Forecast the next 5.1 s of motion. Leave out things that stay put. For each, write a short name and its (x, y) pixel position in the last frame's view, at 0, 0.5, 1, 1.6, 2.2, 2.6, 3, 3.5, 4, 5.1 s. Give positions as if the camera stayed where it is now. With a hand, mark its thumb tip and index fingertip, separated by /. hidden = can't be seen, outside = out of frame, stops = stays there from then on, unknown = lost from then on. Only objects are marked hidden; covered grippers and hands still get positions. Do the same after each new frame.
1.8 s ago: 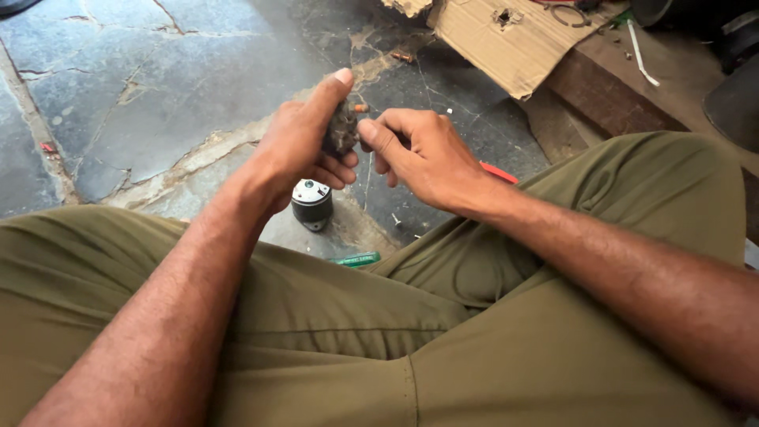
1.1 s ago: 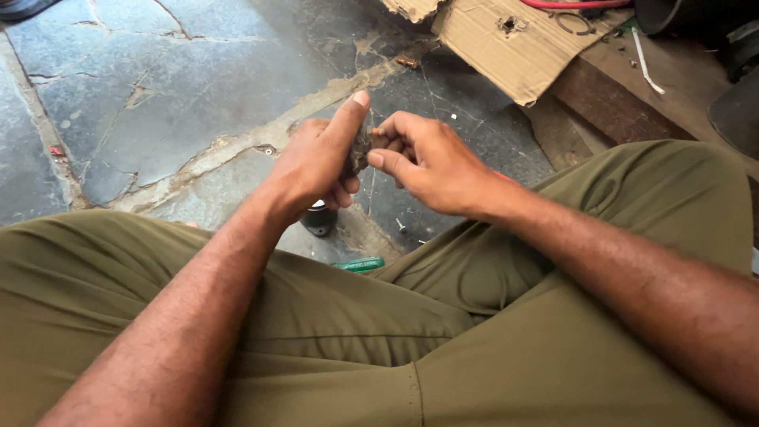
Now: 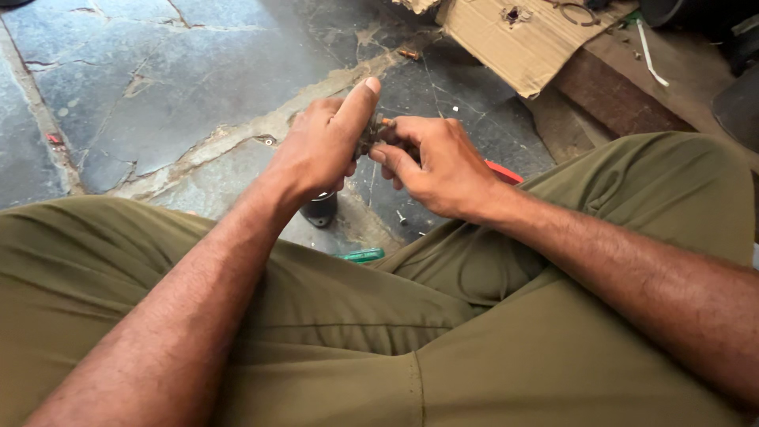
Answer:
black solenoid cap with copper terminals: (370, 135) (370, 138) (377, 146) (368, 120) stops
left hand: (368, 81)/(361, 143) (387, 109)/(363, 134) (381, 98)/(358, 135) (353, 69)/(368, 119) (355, 65)/(359, 131) (355, 68)/(365, 124) (357, 70)/(359, 130) (353, 66)/(359, 139) (362, 73)/(362, 130) (355, 67)/(361, 140)
right hand: (376, 149)/(378, 156) (385, 156)/(382, 177) (380, 167)/(387, 155) (392, 121)/(379, 148) (387, 129)/(383, 139) (381, 125)/(377, 138) (384, 128)/(378, 143) (382, 136)/(384, 122) (384, 130)/(391, 155) (382, 131)/(388, 135)

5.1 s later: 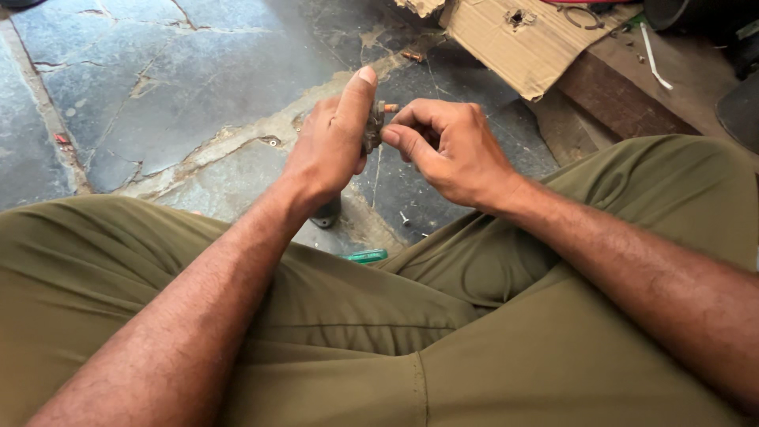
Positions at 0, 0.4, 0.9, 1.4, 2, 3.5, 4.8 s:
left hand: (363, 69)/(367, 141) (383, 82)/(371, 123) (398, 106)/(367, 133) (370, 75)/(368, 123) (360, 71)/(365, 130) (371, 80)/(369, 125) (356, 69)/(373, 129)
right hand: (389, 133)/(394, 137) (391, 147)/(398, 148) (392, 166)/(394, 156) (407, 120)/(393, 125) (391, 134)/(392, 149) (393, 144)/(400, 162) (385, 146)/(391, 130)

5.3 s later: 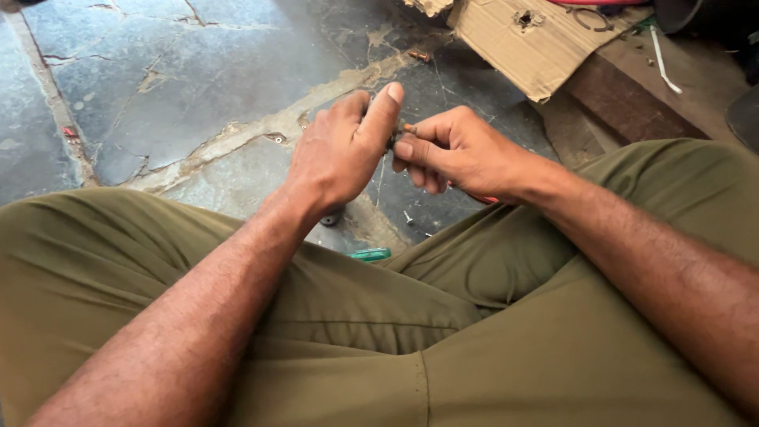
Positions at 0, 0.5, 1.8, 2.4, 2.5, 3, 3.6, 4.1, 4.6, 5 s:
black solenoid cap with copper terminals: (391, 135) (388, 134) (381, 134) (386, 141) (382, 137) (384, 138) (383, 144) (390, 148) (394, 148) (374, 130)
small metal nut: (401, 134) (398, 138) hidden hidden (395, 147) (395, 148) (395, 150) (395, 147) stops
left hand: (392, 90)/(372, 135) (382, 81)/(374, 144) (378, 81)/(375, 142) (388, 89)/(374, 151) (383, 84)/(371, 153) (383, 83)/(376, 149) (381, 92)/(367, 158) (393, 99)/(371, 158) (396, 100)/(377, 150) (377, 83)/(382, 141)
right hand: (400, 145)/(403, 172) (395, 153)/(417, 147) (394, 133)/(396, 161) (396, 160)/(405, 174) (395, 160)/(407, 152) (399, 140)/(393, 167) (396, 170)/(406, 159) (405, 155)/(397, 185) (400, 158)/(393, 190) (412, 175)/(414, 172)

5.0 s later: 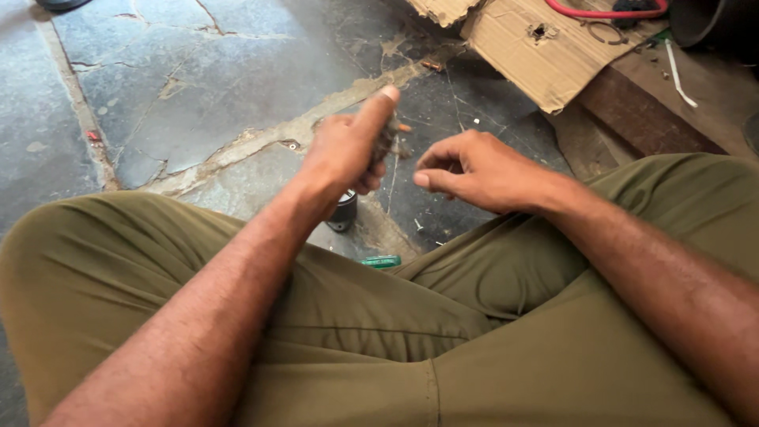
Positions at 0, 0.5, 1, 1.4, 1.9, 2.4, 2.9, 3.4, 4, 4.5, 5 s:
black solenoid cap with copper terminals: (384, 139) (362, 122) (362, 131) (388, 156) (394, 132) (399, 137) (398, 127) (396, 129) (401, 133) (399, 129) (406, 141)
red-handled pliers: hidden (470, 184) (468, 187) hidden hidden hidden hidden hidden (529, 182) stops
small metal nut: (404, 151) (387, 137) (394, 134) hidden hidden hidden hidden hidden hidden hidden hidden
left hand: (387, 93)/(391, 149) (363, 71)/(373, 116) (372, 87)/(376, 109) (397, 113)/(395, 144) (392, 78)/(397, 111) (394, 84)/(396, 97) (387, 77)/(394, 101) (387, 80)/(404, 107) (396, 80)/(398, 112) (386, 73)/(404, 109) (404, 93)/(403, 119)
right hand: (420, 182)/(423, 179) (479, 217)/(489, 177) (439, 186)/(450, 159) (406, 166)/(395, 172) (416, 128)/(402, 176) (417, 124)/(414, 155) (416, 127)/(403, 161) (416, 144)/(405, 175) (407, 166)/(425, 158) (420, 144)/(392, 181) (403, 168)/(416, 175)

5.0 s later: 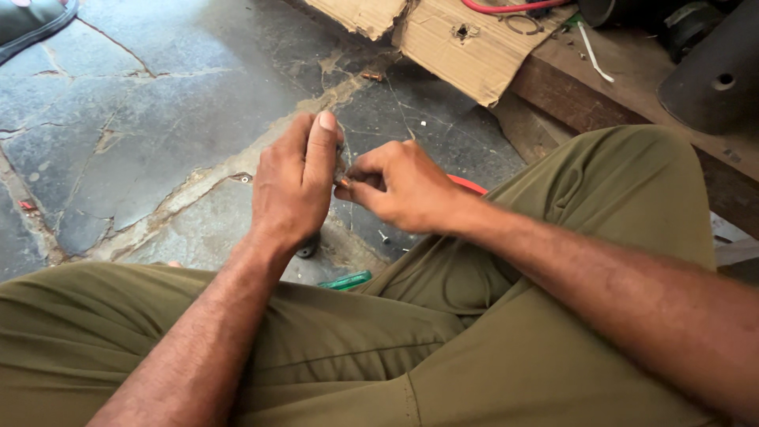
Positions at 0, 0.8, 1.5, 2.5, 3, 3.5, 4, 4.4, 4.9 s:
black solenoid cap with copper terminals: (338, 164) (324, 151) (330, 154) (334, 157) (336, 159) (338, 154) (328, 151) (344, 170) (334, 152)
left hand: (325, 118)/(333, 141) (297, 103)/(314, 141) (304, 105)/(315, 138) (317, 109)/(317, 141) (317, 110)/(317, 142) (314, 108)/(318, 139) (299, 107)/(306, 139) (330, 121)/(322, 143) (307, 107)/(316, 133)
right hand: (342, 189)/(358, 193) (346, 171)/(340, 202) (344, 165)/(329, 203) (352, 163)/(345, 196) (342, 180)/(352, 194) (340, 182)/(348, 198) (351, 162)/(350, 203) (347, 190)/(359, 189) (348, 174)/(342, 207)

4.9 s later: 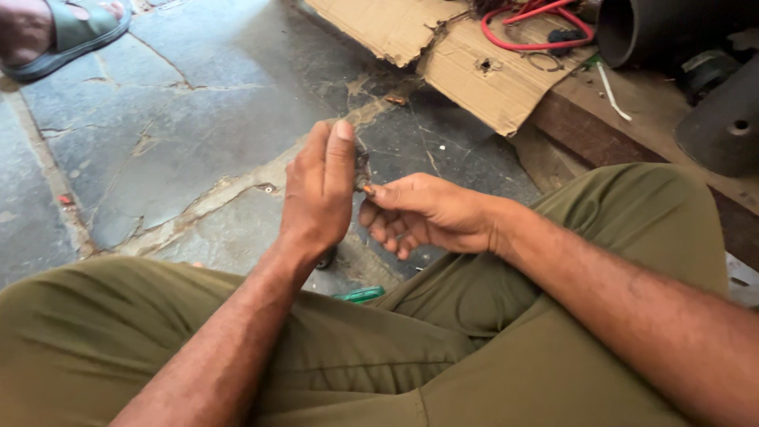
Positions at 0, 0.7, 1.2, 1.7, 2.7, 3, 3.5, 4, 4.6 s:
black solenoid cap with copper terminals: (361, 168) (358, 184) (346, 163) (348, 167) (349, 166) (349, 168) (354, 170) (348, 169) (312, 156)
red-handled pliers: (477, 207) (477, 207) hidden hidden hidden hidden hidden hidden (436, 206)
left hand: (340, 125)/(344, 150) (343, 133)/(339, 159) (319, 121)/(332, 156) (324, 123)/(329, 153) (324, 123)/(351, 135) (326, 126)/(354, 148) (332, 127)/(363, 155) (324, 125)/(357, 155) (269, 106)/(317, 157)
right hand: (373, 190)/(364, 221) (364, 204)/(380, 199) (375, 172)/(355, 213) (361, 189)/(363, 211) (370, 171)/(364, 214) (364, 177)/(370, 213) (372, 180)/(369, 217) (360, 187)/(379, 220) (434, 230)/(441, 189)

